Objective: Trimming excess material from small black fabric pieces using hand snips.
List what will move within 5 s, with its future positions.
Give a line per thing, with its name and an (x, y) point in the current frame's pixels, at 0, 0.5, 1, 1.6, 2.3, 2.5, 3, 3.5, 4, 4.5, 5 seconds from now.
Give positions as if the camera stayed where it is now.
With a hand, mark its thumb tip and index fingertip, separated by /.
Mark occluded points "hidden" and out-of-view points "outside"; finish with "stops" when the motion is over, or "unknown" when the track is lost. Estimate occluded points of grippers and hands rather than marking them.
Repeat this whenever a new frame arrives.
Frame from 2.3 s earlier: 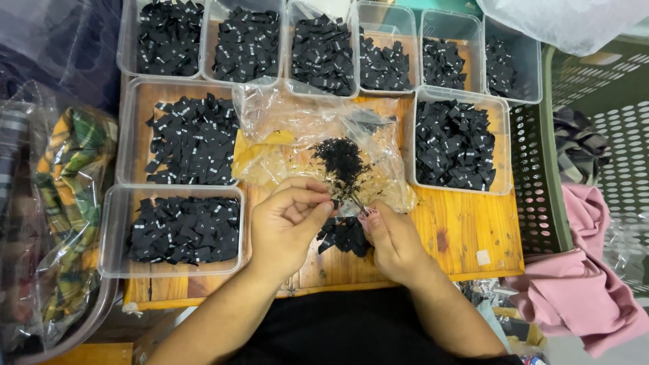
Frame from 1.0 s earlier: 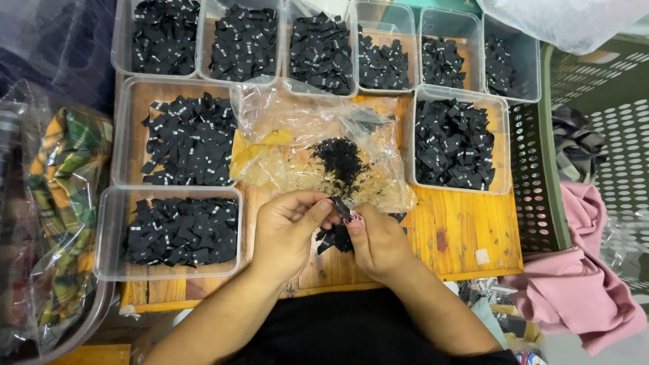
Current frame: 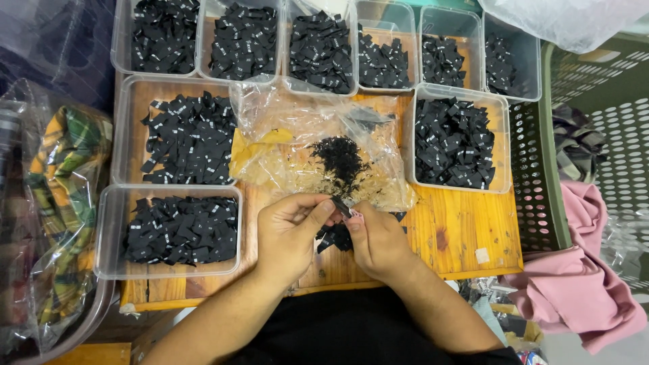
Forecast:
pink-handled thread snips: (351, 214) (351, 213) (362, 209) (367, 211) (365, 212) (366, 216) (368, 213) (380, 209) (378, 210) (377, 214) (373, 214)
small black fabric label: (338, 203) (338, 203) (331, 194) (317, 208) hidden hidden hidden hidden hidden hidden hidden
left hand: (331, 204)/(331, 197) (332, 203)/(331, 196) (319, 196)/(330, 188) (311, 208)/(314, 194) (246, 81)/(238, 74) (279, 61)/(284, 61) (275, 68)/(286, 53) (350, 217)/(362, 205) (324, 238)/(324, 219) (316, 225)/(325, 216) (331, 216)/(338, 209)
right hand: (356, 214)/(350, 222) (353, 215)/(351, 224) (376, 211)/(361, 228) (384, 211)/(371, 233) (376, 219)/(366, 231) (374, 222)/(369, 237) (378, 219)/(370, 234) (394, 209)/(378, 231) (391, 212)/(376, 232) (392, 216)/(375, 235) (389, 218)/(371, 236)

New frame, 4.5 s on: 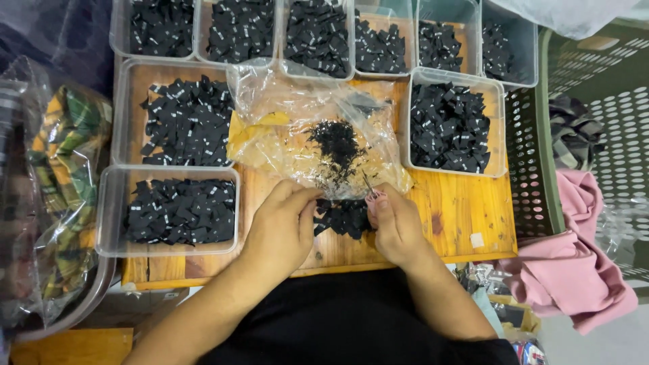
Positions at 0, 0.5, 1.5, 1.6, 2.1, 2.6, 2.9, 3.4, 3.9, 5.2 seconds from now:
pink-handled thread snips: (372, 194) (368, 193) (365, 197) (366, 196) (361, 200) (355, 201) stops
left hand: (312, 203)/(321, 195) (326, 193)/(333, 186) (324, 184)/(322, 172) (326, 187)/(324, 170) (332, 189)/(333, 177) (331, 188)/(331, 179) (330, 187)/(332, 180) (332, 190)/(332, 181) (333, 190)/(331, 181) (334, 194)/(337, 189)
right hand: (387, 195)/(371, 215) (384, 197)/(366, 216) (382, 198)/(363, 217) (382, 197)/(363, 217) (373, 203)/(359, 216) (362, 203)/(350, 209) stops

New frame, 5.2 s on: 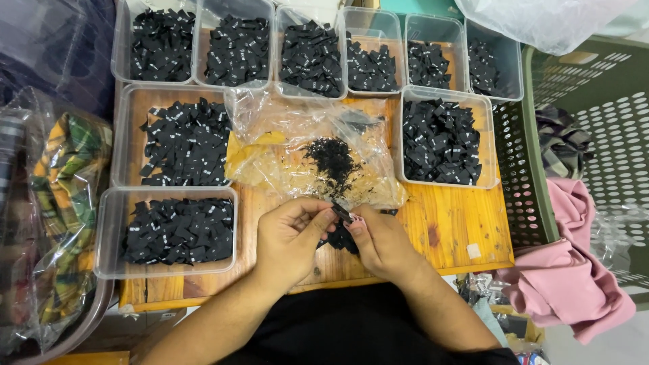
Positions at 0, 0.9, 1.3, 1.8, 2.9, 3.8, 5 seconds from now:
pink-handled thread snips: (351, 219) (348, 217) (348, 217) (352, 213) (348, 216) (348, 215) (363, 211)
small black fabric label: (337, 209) (334, 208) (334, 208) (335, 206) (334, 206) (335, 207) (325, 191)
left hand: (329, 211)/(331, 206) (326, 210)/(328, 207) (326, 209)/(327, 207) (328, 207)/(330, 202) (327, 208)/(328, 204) (326, 208)/(328, 204) (309, 199)/(324, 184)
right hand: (355, 220)/(349, 224) (351, 223)/(349, 227) (350, 220)/(351, 227) (363, 215)/(354, 229) (356, 215)/(351, 230) (357, 215)/(354, 230) (377, 205)/(369, 235)

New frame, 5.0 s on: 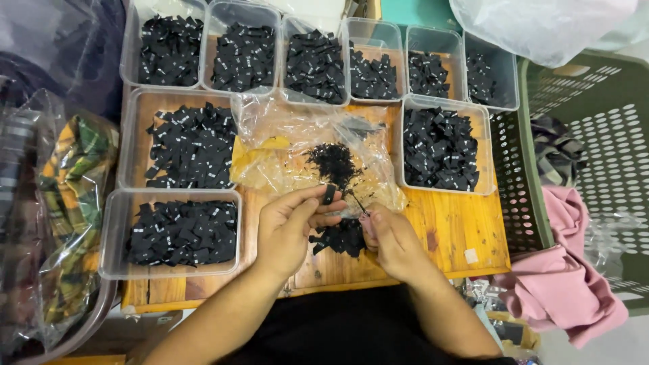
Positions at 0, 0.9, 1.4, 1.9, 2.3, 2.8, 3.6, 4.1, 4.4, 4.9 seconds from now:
pink-handled thread snips: (365, 214) (362, 225) (356, 229) (355, 230) (368, 228) (373, 226) (365, 220) (362, 217) (356, 219) (351, 221)
small black fabric label: (329, 194) (215, 167) hidden hidden hidden hidden hidden hidden hidden hidden
left hand: (313, 202)/(328, 188) (215, 181)/(205, 157) (181, 242)/(189, 222) (168, 235)/(190, 220) (301, 260)/(309, 252) (311, 247)/(314, 241) (334, 214)/(329, 203) (328, 205)/(330, 196) (328, 205)/(320, 185) (323, 202)/(316, 185)
right hand: (379, 209)/(371, 238) (369, 224)/(371, 252) (364, 229)/(360, 254) (363, 228)/(361, 254) (380, 223)/(370, 249) (385, 222)/(369, 245) (378, 216)/(364, 240) (375, 216)/(362, 240) (365, 221)/(355, 238) (358, 222)/(348, 230)

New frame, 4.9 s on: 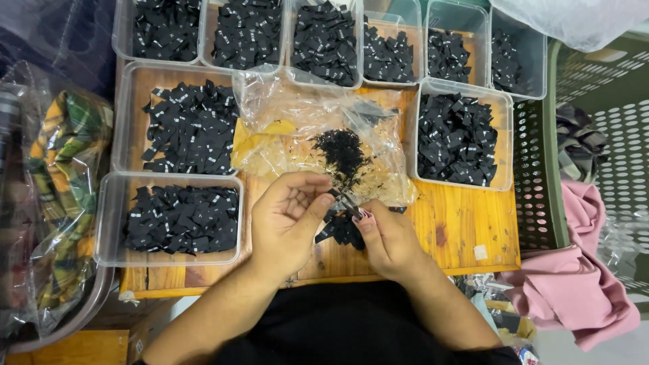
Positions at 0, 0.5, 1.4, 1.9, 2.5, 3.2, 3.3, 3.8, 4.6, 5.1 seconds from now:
pink-handled thread snips: (358, 212) (355, 212) (354, 212) (353, 211) (351, 210) (355, 205) (355, 206) (368, 201) (373, 203) (370, 206)
left hand: (330, 193)/(323, 174) (331, 198)/(316, 170) (332, 200)/(311, 174) (331, 199)/(311, 175) (329, 197)/(311, 177) (330, 196)/(313, 174) (331, 197)/(314, 174) (328, 187)/(332, 182) (330, 196)/(333, 173) (333, 197)/(336, 180)
right hand: (365, 215)/(354, 221) (362, 212)/(351, 216) (359, 212)/(349, 219) (359, 210)/(348, 220) (358, 209)/(348, 221) (371, 206)/(356, 223) (366, 206)/(354, 221) (384, 202)/(364, 221) (391, 205)/(371, 230) (389, 207)/(366, 228)

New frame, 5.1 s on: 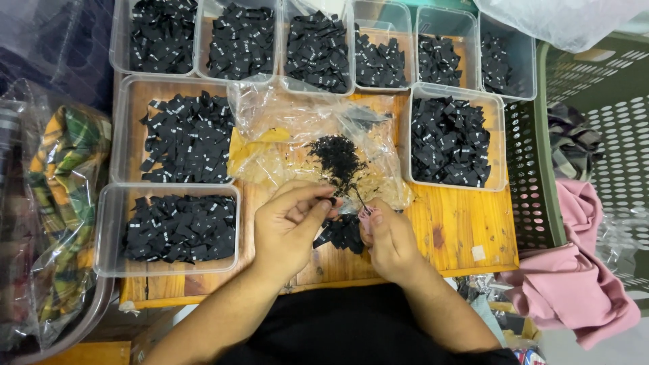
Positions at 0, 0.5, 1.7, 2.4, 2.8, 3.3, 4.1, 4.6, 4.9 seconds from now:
pink-handled thread snips: (365, 210) (362, 212) (348, 217) stops
left hand: (328, 202)/(330, 185) (324, 200)/(323, 181) (317, 197)/(323, 195) (319, 199)/(323, 198) (325, 203)/(329, 199) stops
right hand: (383, 210)/(362, 232) (377, 212)/(359, 234) (351, 221)/(347, 228) (349, 219)/(344, 225) (347, 219)/(344, 223) (349, 220)/(345, 224) (351, 220)/(349, 228) stops

